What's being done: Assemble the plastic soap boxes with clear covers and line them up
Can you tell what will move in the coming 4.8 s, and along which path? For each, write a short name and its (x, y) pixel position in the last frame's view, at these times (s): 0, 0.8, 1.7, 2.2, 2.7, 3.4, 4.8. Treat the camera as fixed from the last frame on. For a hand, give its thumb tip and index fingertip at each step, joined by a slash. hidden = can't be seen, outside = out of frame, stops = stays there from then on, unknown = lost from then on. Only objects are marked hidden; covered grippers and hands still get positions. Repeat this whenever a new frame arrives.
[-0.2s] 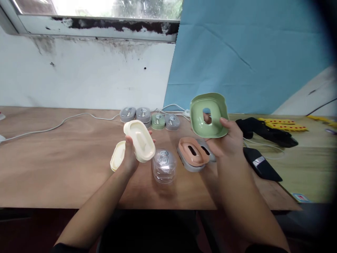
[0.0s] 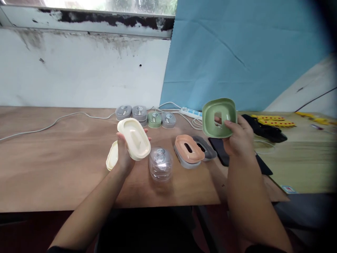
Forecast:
green slotted soap tray: (219, 118) hidden (203, 144) stops
cream soap box base: (134, 138) (126, 134) (122, 152) (117, 154) stops
grey slotted soap tray: (168, 122) (168, 122) (168, 122) (168, 122) (165, 127) (151, 148) (133, 141)
cream soap box base: hidden hidden hidden hidden hidden (142, 147) (127, 145)
clear soap box cover: (168, 118) (168, 118) (168, 118) (168, 118) (166, 122) (157, 141) (159, 158)
left hand: (117, 130)/(137, 122) (119, 129)/(129, 121) (134, 149)/(117, 135) (117, 131)/(111, 126) (117, 137)/(110, 123) (157, 153)/(153, 133) (133, 144)/(137, 132)

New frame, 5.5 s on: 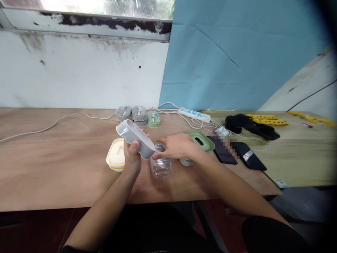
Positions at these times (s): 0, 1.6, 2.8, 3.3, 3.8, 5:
grey slotted soap tray: (137, 138) (205, 131) (203, 139) stops
cream soap box base: (130, 143) (145, 142) (96, 128) (111, 135) (113, 153) (114, 155)
left hand: (135, 141)/(138, 132) (147, 147)/(148, 133) (98, 130)/(93, 127) (112, 146)/(115, 130) (121, 151)/(122, 146) unknown
right hand: (155, 157)/(160, 145) (218, 131)/(212, 129) (233, 136)/(237, 137) (248, 154)/(263, 155) unknown

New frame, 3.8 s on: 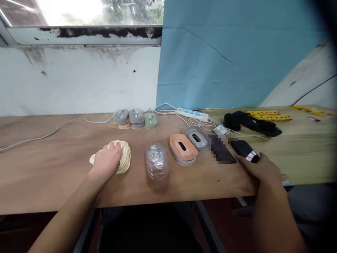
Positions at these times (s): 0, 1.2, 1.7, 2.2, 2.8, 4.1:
black smartphone: hidden hidden (68, 161) (67, 157) (57, 168) (57, 168)
green slotted soap tray: (151, 122) (151, 122) (149, 122) (155, 122) (155, 111) (125, 133)
clear soap box cover: (151, 117) (151, 117) (148, 116) (154, 117) (157, 105) (153, 154)

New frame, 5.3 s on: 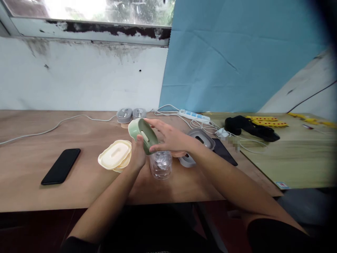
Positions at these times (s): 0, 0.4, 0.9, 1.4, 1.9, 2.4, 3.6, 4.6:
green slotted soap tray: (144, 136) (151, 128) (204, 127) (196, 141) (198, 148) (196, 148) hidden (198, 146)
cream soap box base: (132, 135) (142, 137) (144, 137) (145, 137) (121, 131) (123, 146) (116, 149) (116, 149)
grey slotted soap tray: (139, 115) (139, 115) (139, 115) (139, 115) (139, 115) (139, 115) (145, 110) (150, 138)
clear soap box cover: (139, 112) (139, 112) (139, 112) (139, 112) (139, 112) (139, 112) (145, 106) (197, 127)
peach slotted soap tray: (179, 153) (178, 149) (176, 145) stops
left hand: (137, 134)/(146, 130) (153, 142)/(148, 127) (150, 135)/(145, 127) (148, 136)/(145, 127) (135, 143)/(118, 123) (135, 150)/(120, 140) (95, 121)/(96, 122) (151, 135)/(141, 121)
right hand: (150, 149)/(143, 120) (158, 142)/(153, 114) (208, 126)/(205, 122) (200, 137)/(203, 140) (203, 134)/(204, 131) (193, 140)/(191, 135) (143, 116)/(148, 103) (204, 128)/(198, 123)

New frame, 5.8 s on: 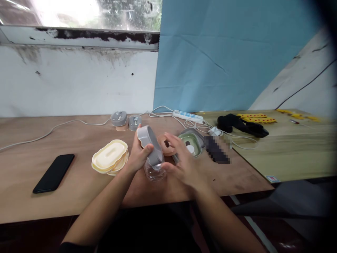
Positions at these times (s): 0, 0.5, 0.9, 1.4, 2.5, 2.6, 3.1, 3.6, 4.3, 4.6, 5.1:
grey slotted soap tray: (151, 145) (174, 131) (209, 125) (205, 127) (166, 141) stops
cream soap box base: (143, 143) (140, 142) (136, 140) (134, 139) (136, 140) (135, 140) (112, 133) (117, 148) (112, 152) stops
clear soap box cover: (191, 147) (191, 147) (191, 147) (191, 147) hidden hidden (188, 149) (220, 144) (183, 183) (177, 179) (177, 179)
left hand: (152, 143)/(144, 125) (146, 143)/(136, 121) (139, 136)/(130, 119) (136, 134)/(128, 119) (134, 133)/(130, 119) (135, 133)/(131, 119) (123, 142)/(111, 119) (128, 146)/(114, 133) (129, 147)/(125, 129) (124, 118)/(118, 109) (125, 122)/(117, 113)
right hand: (160, 164)/(164, 136) (183, 135)/(175, 127) (225, 131)/(222, 123) (223, 130)/(219, 122) (172, 136)/(168, 131) (174, 137)/(171, 131) (188, 160)/(188, 153) (239, 147)/(235, 140) (188, 182)/(196, 169) (179, 182)/(182, 165) (158, 132)/(156, 125)

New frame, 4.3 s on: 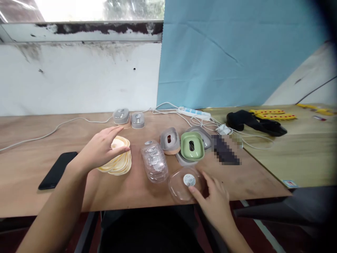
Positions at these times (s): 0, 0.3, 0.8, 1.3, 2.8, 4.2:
clear soap box cover: (187, 184) (180, 180) stops
grey slotted soap tray: (121, 117) (121, 115) (123, 114) (139, 121) hidden (188, 123)
cream soap box base: hidden hidden hidden (155, 122) (104, 140) (111, 143)
clear soap box cover: (121, 113) (121, 111) (122, 111) (134, 117) hidden (157, 166)
left hand: (129, 146)/(125, 127) (124, 116)/(119, 107) (127, 119)/(119, 110) (134, 143)/(127, 104) unknown
right hand: (192, 184)/(201, 170) (183, 184)/(186, 166) (160, 131)/(158, 123) (142, 130)/(141, 107) (112, 142)/(108, 141) (198, 124)/(196, 113)

